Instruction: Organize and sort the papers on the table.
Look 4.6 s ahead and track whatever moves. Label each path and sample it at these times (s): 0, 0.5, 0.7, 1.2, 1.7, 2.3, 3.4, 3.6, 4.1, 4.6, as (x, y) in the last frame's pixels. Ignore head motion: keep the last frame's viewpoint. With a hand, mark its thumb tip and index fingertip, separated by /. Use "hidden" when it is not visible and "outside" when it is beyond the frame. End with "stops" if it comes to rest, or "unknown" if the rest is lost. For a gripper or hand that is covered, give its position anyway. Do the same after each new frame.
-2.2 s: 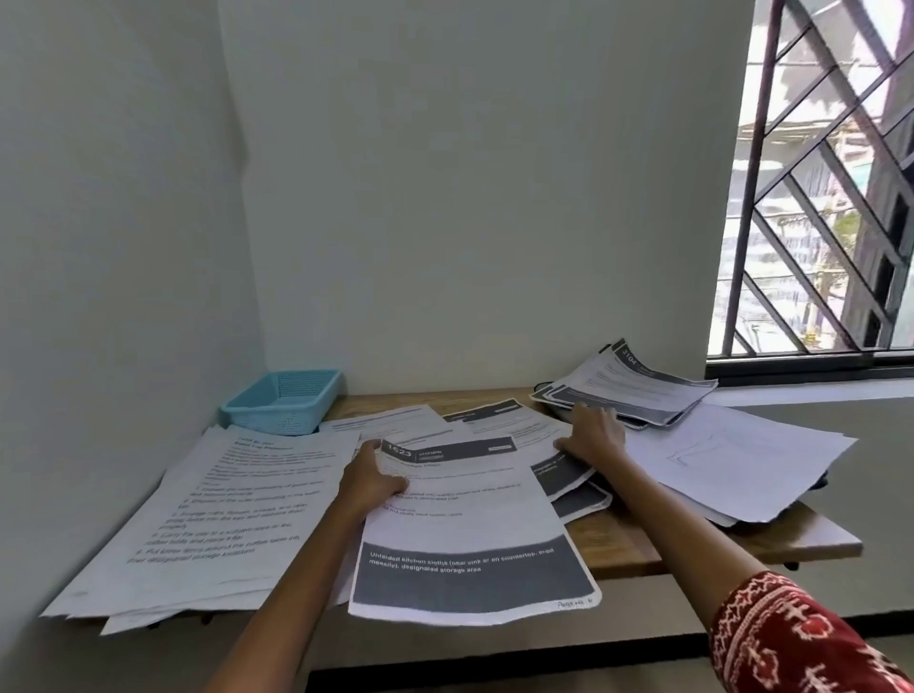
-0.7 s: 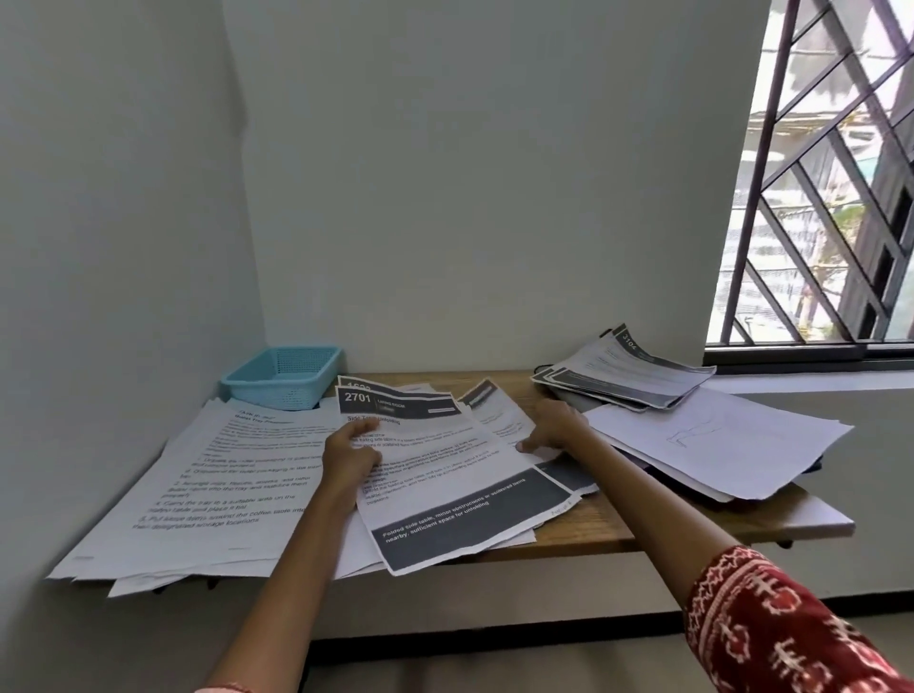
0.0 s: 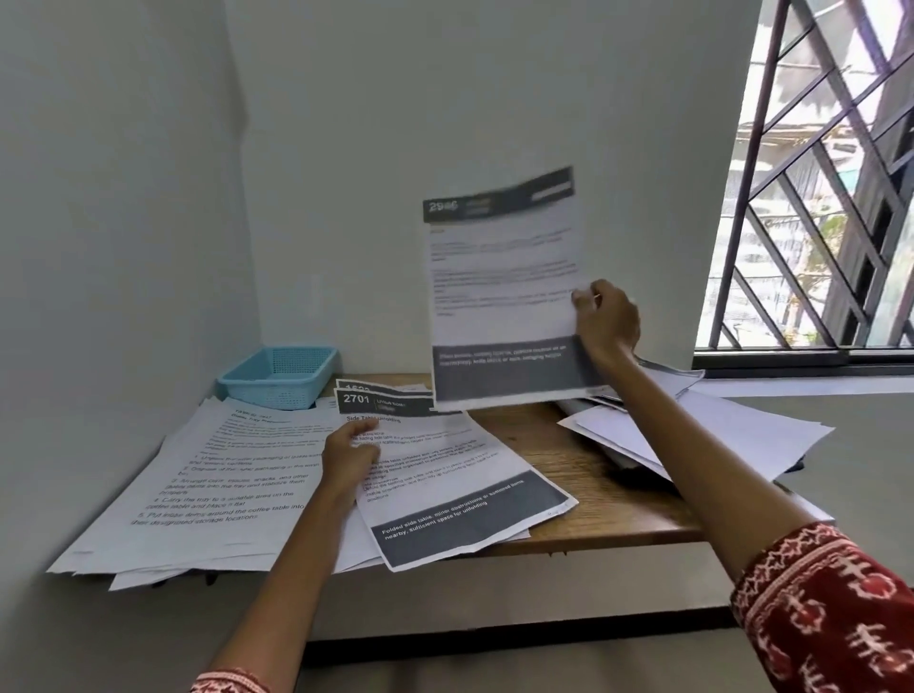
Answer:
stack of dark-banded printed sheets: (446, 479) (451, 478) (460, 437) (486, 355) (495, 325) (608, 377) (621, 376) stops
dark-banded sheet numbered 2946: (507, 290) (441, 464) hidden hidden hidden hidden hidden hidden hidden hidden
stack of small-print white sheets: (360, 529) (360, 529) (360, 529) (360, 529) (360, 529) (360, 529) (428, 430) (432, 427) (451, 418) (447, 415)
left hand: (375, 453)/(378, 421) (378, 408)/(367, 416) (410, 396)/(366, 361) (436, 307)/(415, 294) (462, 369)/(436, 348) (579, 395)/(594, 384) (369, 405)/(373, 394) (369, 405)/(374, 395) (383, 406)/(374, 400) (393, 413)/(378, 407)
right hand: (582, 288)/(582, 301) (489, 449)/(503, 445) (483, 408)/(491, 391) (542, 327)/(552, 330) (558, 363)/(562, 347) (647, 384)/(657, 383) (430, 407)/(448, 403) (445, 420)/(450, 413) (475, 396)/(485, 399) (451, 393)/(456, 398)

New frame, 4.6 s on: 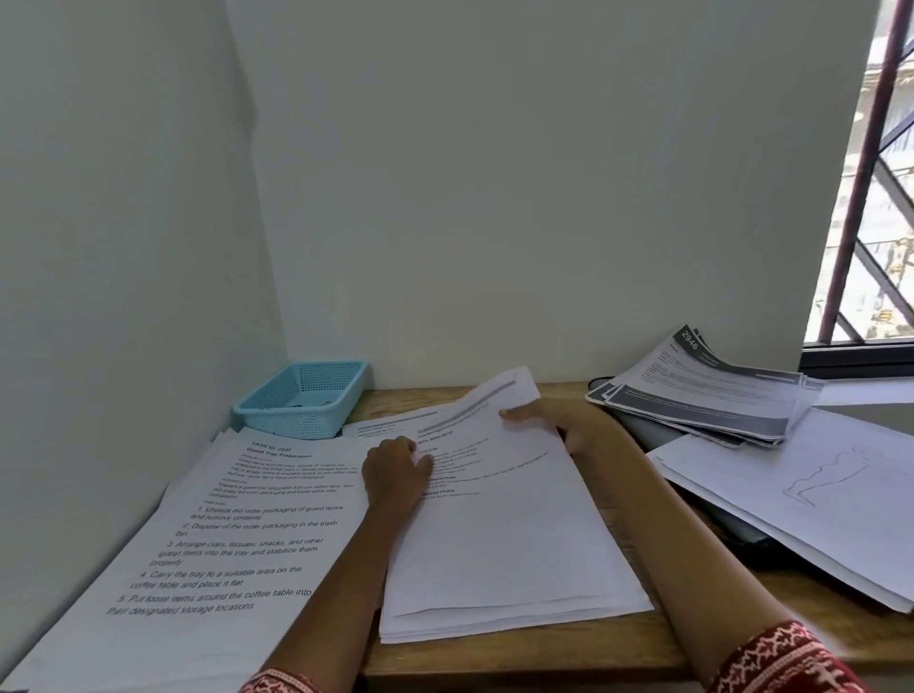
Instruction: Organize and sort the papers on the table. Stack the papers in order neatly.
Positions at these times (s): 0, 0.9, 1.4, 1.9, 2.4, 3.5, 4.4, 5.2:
stack of small-print white sheets: (490, 507) (507, 439) (493, 405) (500, 327) (503, 378) (510, 339) (511, 432) hidden
stack of large-print instruction sheets: (228, 550) (228, 550) (228, 550) (228, 550) (228, 550) (228, 550) (228, 550) (246, 558)
left hand: (428, 448)/(410, 438) (427, 423)/(401, 424) (423, 383)/(414, 361) (443, 311)/(413, 294) (434, 306)/(400, 287) (454, 330)/(445, 327) (490, 445)/(438, 421) (226, 508)/(196, 495)
right hand: (497, 426)/(502, 428) (532, 402)/(550, 388) (521, 356)/(540, 345) (546, 305)/(580, 280) (545, 309)/(587, 279) (546, 319)/(567, 308) (568, 439)/(585, 413) (377, 483)/(391, 470)

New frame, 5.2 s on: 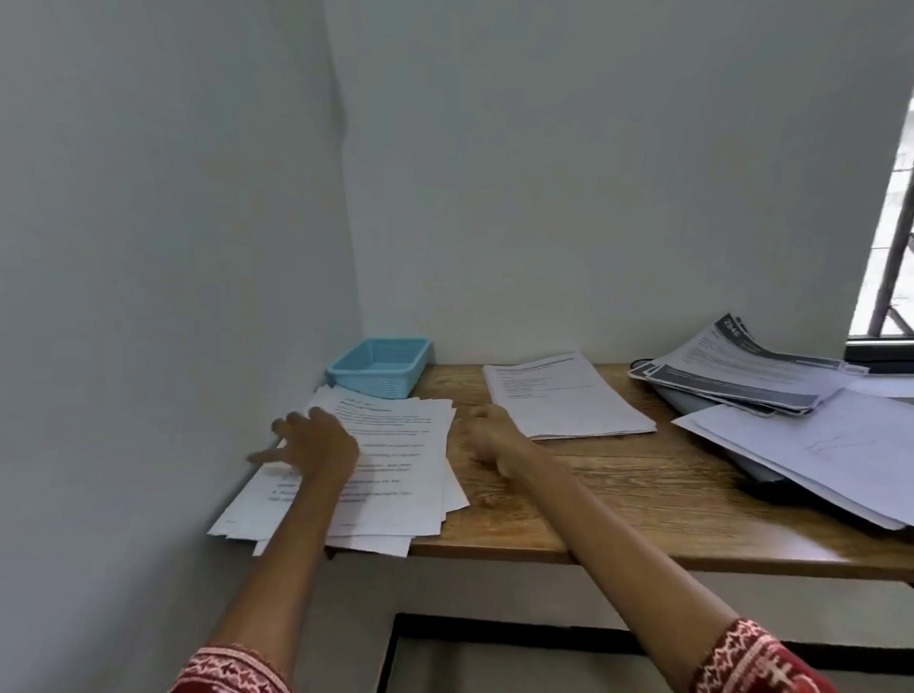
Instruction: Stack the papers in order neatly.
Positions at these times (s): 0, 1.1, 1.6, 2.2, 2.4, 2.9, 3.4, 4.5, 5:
stack of large-print instruction sheets: (360, 466) (463, 382) (453, 354) (451, 355) (447, 311) (447, 446) (437, 462) (446, 326) (421, 424)
left hand: (336, 435)/(312, 426) (386, 359)/(382, 375) (378, 281)/(372, 284) (376, 355)/(380, 372) (361, 314)/(367, 332) (367, 428)/(371, 431) (376, 462)/(365, 456) (380, 312)/(365, 295) (350, 418)/(350, 414)
right hand: (452, 423)/(461, 416) (518, 387)/(510, 361) (495, 314)/(515, 295) (490, 362)/(504, 346) (492, 322)/(505, 308) (477, 450)/(486, 433) (472, 440)/(504, 426) (500, 330)/(504, 314) (455, 416)/(485, 369)

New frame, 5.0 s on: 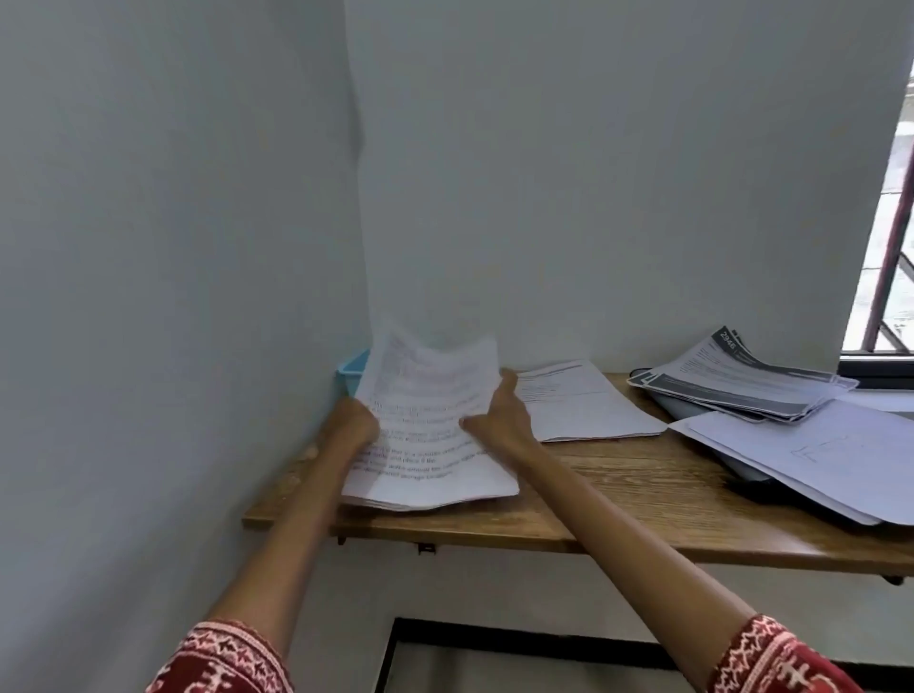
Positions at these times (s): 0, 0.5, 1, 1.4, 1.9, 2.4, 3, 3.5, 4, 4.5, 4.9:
stack of small-print white sheets: (578, 402) (578, 402) (578, 402) (565, 384) (552, 387) (554, 389) (557, 346) (566, 308) (554, 308) (525, 382) (519, 386)
stack of large-print instruction sheets: (427, 426) (355, 462) (344, 465) stops
left hand: (362, 416)/(361, 413) (307, 454)/(288, 435) (430, 404)/(419, 389) (503, 403)/(478, 392) (499, 391)/(490, 393) (506, 393)/(507, 392) (491, 346)/(489, 339) (513, 330)/(505, 313) (494, 311)/(484, 306) (473, 399)/(463, 393) (465, 403)/(457, 392)
right hand: (461, 415)/(490, 372) (398, 465)/(414, 446) (482, 393)/(510, 387) (577, 386)/(608, 389) (570, 392)/(612, 390) (580, 390)/(604, 393) (571, 361)/(584, 355) (572, 344)/(586, 335) (585, 320)/(594, 317) (549, 404)/(565, 386) (544, 404)/(560, 397)

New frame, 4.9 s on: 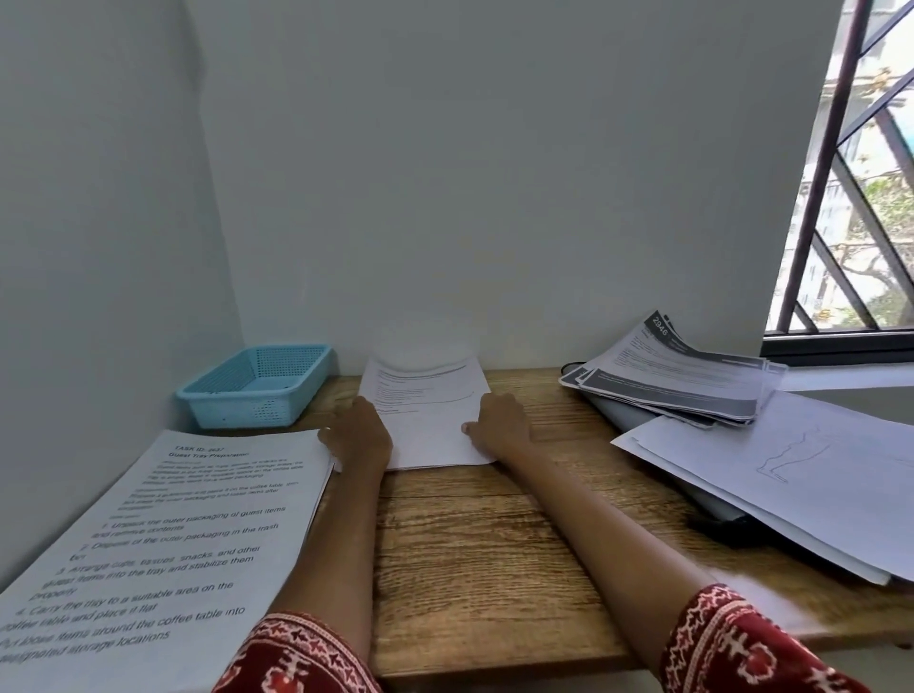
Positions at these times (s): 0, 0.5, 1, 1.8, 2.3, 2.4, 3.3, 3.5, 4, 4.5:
stack of dark-banded printed sheets: (673, 372) (673, 372) (677, 371) (490, 433) (484, 385) (486, 389) (507, 361) (504, 319) (509, 335) (499, 410)
stack of small-print white sheets: (424, 413) (440, 413) (370, 432) stops
left hand: (363, 425)/(353, 409) (398, 412)/(398, 404) (423, 405)/(428, 396) (424, 429)/(424, 418) (465, 383)/(452, 346) (455, 399)/(454, 350) (426, 333)/(434, 335) (434, 287)/(433, 288) (427, 304)/(415, 316) (447, 413)/(446, 423)
right hand: (465, 419)/(484, 407) (478, 384)/(503, 367) (594, 380)/(591, 372) (471, 388)/(472, 392) (530, 363)/(538, 378) (532, 368)/(545, 377) (541, 355)/(564, 339) (534, 323)/(554, 301) (543, 321)/(562, 302) (545, 392)/(555, 378)

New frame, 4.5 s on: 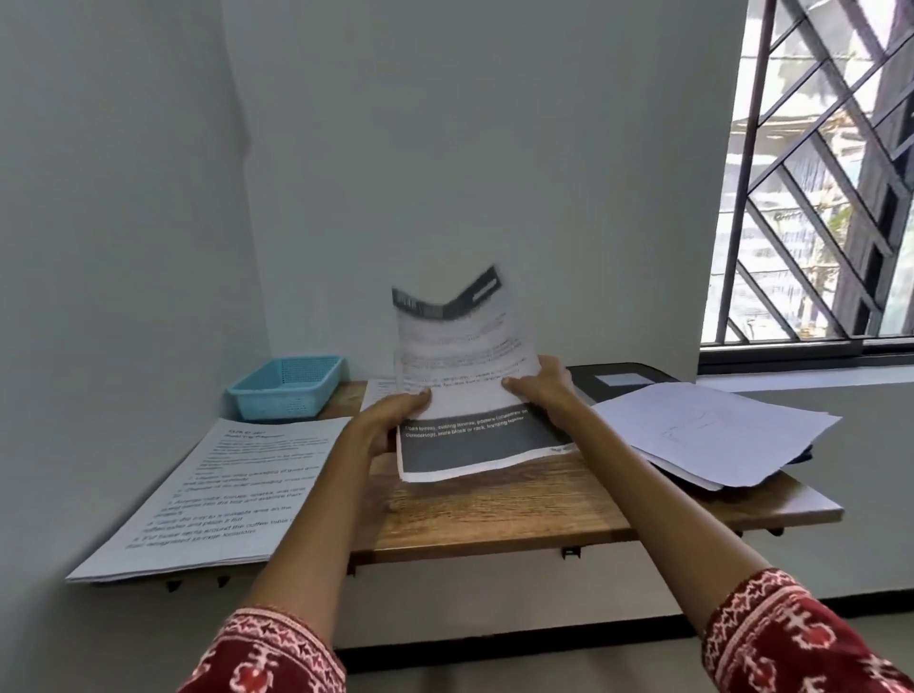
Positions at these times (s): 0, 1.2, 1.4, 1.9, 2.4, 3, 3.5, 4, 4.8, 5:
stack of dark-banded printed sheets: (466, 380) (450, 463) stops
sheets with human figure drawing: (710, 430) (710, 430) (710, 430) (688, 434) (653, 402) (522, 294) (502, 333) (508, 349) (515, 473) (515, 474)
left hand: (436, 393)/(435, 403) (492, 400)/(488, 401) (558, 404)/(557, 407) (605, 414)/(589, 403) (574, 447)/(591, 425) (479, 291)/(467, 279) (458, 300)/(449, 302) (466, 340)/(454, 347) (445, 421)/(435, 416) (452, 413)/(442, 416)
right hand: (505, 379)/(514, 370) (598, 393)/(636, 377) (693, 414)/(772, 387) (695, 427)/(765, 393) (702, 389)/(709, 381) (565, 268)/(580, 264) (548, 297)/(557, 293) (549, 314)/(561, 311) (513, 398)/(512, 398) (495, 407)/(507, 422)

